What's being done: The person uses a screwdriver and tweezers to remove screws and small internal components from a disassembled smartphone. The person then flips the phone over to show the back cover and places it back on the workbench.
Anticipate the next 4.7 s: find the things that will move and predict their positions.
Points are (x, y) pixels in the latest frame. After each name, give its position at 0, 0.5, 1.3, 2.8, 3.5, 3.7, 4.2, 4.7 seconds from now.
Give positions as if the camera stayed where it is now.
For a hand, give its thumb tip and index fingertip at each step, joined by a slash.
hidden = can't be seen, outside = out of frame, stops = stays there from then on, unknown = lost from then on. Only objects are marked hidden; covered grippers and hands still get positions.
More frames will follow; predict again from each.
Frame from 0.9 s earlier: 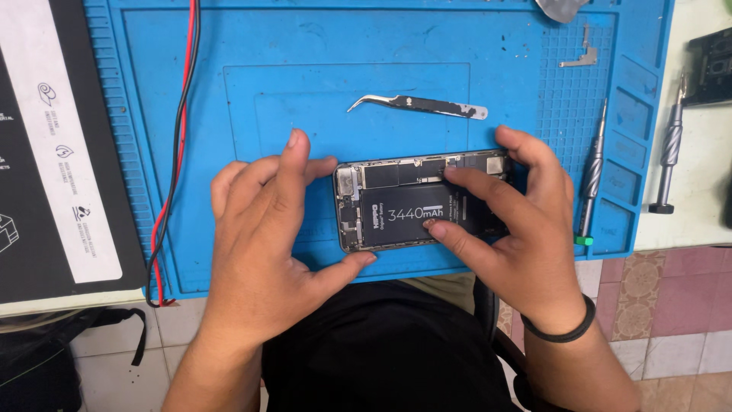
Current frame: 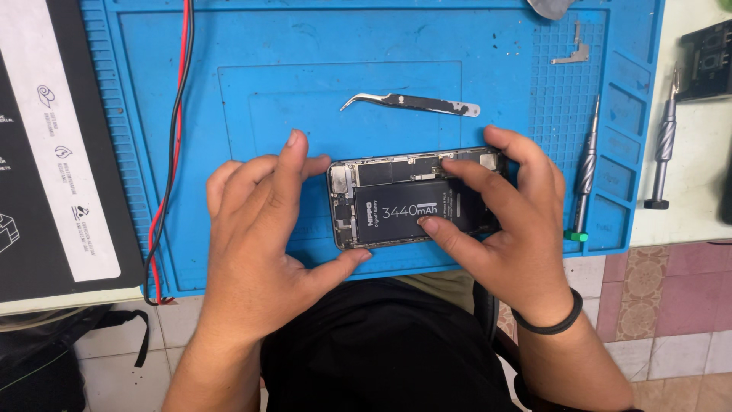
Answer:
opened black smartphone: (416, 198) (416, 198) (419, 197) (419, 202) (418, 198) (417, 199) (423, 205) (446, 280)
left hand: (365, 256)/(294, 129) (365, 256)/(294, 129) (367, 250)/(315, 142) (366, 258)/(313, 139) (407, 261)/(385, 193) (407, 260)/(388, 189) (394, 260)/(382, 158) (400, 297)/(396, 276)
right hand: (427, 224)/(453, 168) (424, 226)/(451, 161) (440, 242)/(418, 219) (468, 233)/(471, 120) (433, 273)/(436, 189) (419, 266)/(427, 191) (460, 247)/(486, 141) (495, 286)/(508, 255)

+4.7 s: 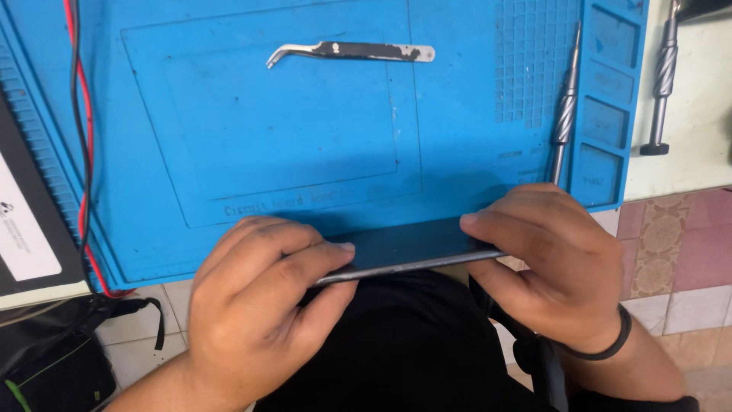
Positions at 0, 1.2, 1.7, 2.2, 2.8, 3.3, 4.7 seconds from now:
opened black smartphone: (406, 251) (404, 246) (434, 200) (453, 180) (445, 129) (387, 135) (381, 155)
left hand: (356, 272)/(344, 251) (351, 277)/(316, 218) (249, 315)/(94, 136) unknown
right hand: (466, 254)/(475, 220) (474, 241)/(480, 220) (554, 156)/(612, 131) (584, 94)/(644, 56) (564, 91)/(625, 23) (474, 123)/(456, 53) (421, 217)/(420, 142)

